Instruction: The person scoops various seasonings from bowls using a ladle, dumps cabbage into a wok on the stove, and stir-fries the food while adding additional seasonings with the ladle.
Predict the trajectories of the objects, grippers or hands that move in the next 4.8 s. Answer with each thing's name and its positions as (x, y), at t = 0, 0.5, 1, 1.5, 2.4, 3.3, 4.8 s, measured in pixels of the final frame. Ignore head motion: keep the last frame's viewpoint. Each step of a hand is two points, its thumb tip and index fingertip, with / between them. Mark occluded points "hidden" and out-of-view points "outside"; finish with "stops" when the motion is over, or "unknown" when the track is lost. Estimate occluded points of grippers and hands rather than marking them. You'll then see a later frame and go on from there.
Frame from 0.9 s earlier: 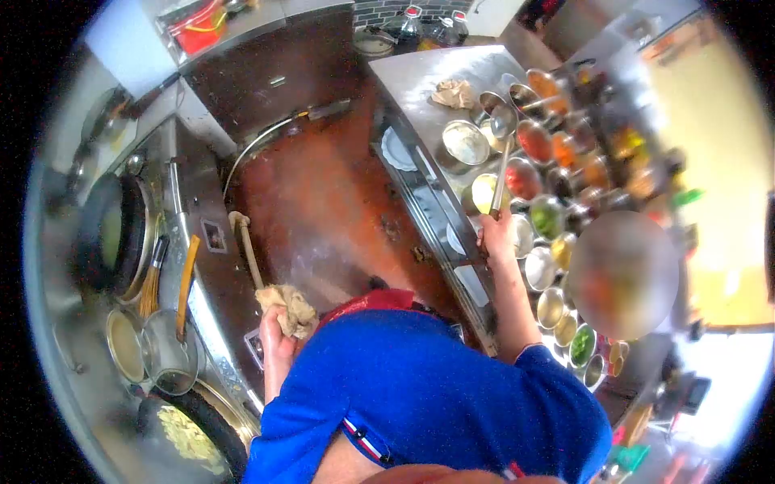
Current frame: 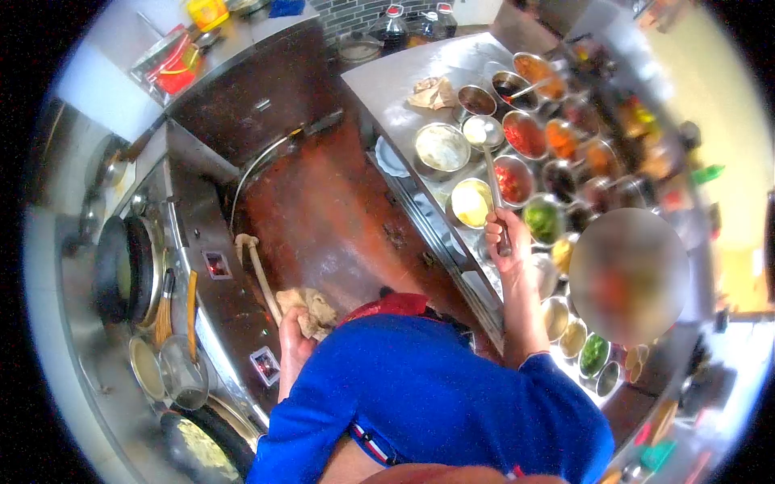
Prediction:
long metal ladle: (492, 175) (453, 149) (234, 260) (197, 420) (207, 431) (176, 436) (219, 433)
beige cloth: (308, 310) (308, 315) (317, 350) (276, 442) (258, 441) (272, 448) (318, 448)
black wok with cabbage: (206, 448) (206, 448) (206, 448) (206, 448) (216, 459) (224, 470) (213, 454)
chopped cabbage: (206, 448) (206, 448) (206, 448) (206, 448) (222, 462) (214, 480) (227, 455)
left hand: (305, 309)/(313, 298) (305, 317)/(308, 307) (318, 352)/(306, 344) (277, 448)/(270, 439) (251, 448)/(249, 445) (266, 450)/(262, 450) (313, 458)/(308, 449)
right hand: (499, 210)/(497, 212) (467, 195)/(467, 194) (313, 257)/(298, 248) (223, 384)/(202, 392) (186, 380)/(183, 399) (146, 387)/(148, 406) (218, 387)/(210, 404)

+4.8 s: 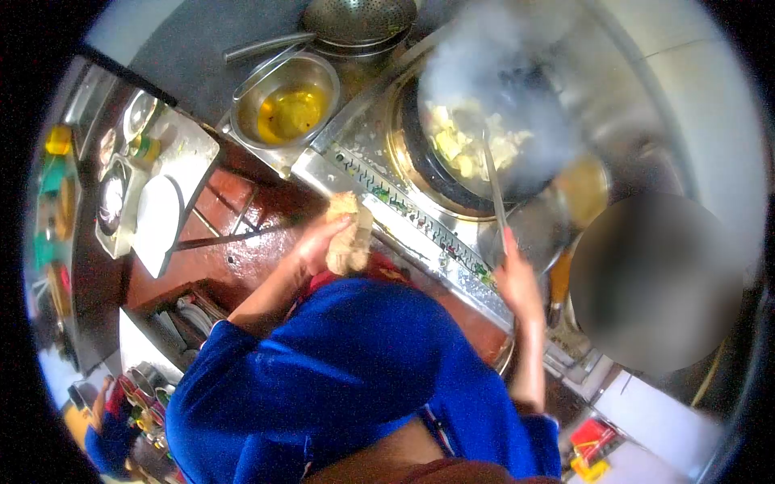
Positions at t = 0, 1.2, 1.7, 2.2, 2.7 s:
long metal ladle: (492, 175) (513, 201) (517, 166) (516, 188) (560, 211)
beige cloth: (349, 235) (381, 214) (417, 179) (435, 173) (416, 211)
black wok with cabbage: (494, 127) (494, 127) (495, 121) (497, 130) (487, 142)
chopped cabbage: (475, 140) (477, 131) (475, 125) (479, 145) (520, 112)
left hand: (348, 216)/(360, 215) (363, 181)/(396, 190) (401, 152)/(424, 159) (446, 168)/(448, 166) (425, 206)/(425, 195)
right hand: (504, 268)/(511, 229) (489, 255)/(511, 231) (510, 241)/(526, 212) (541, 294)/(546, 253) (590, 310)/(592, 269)

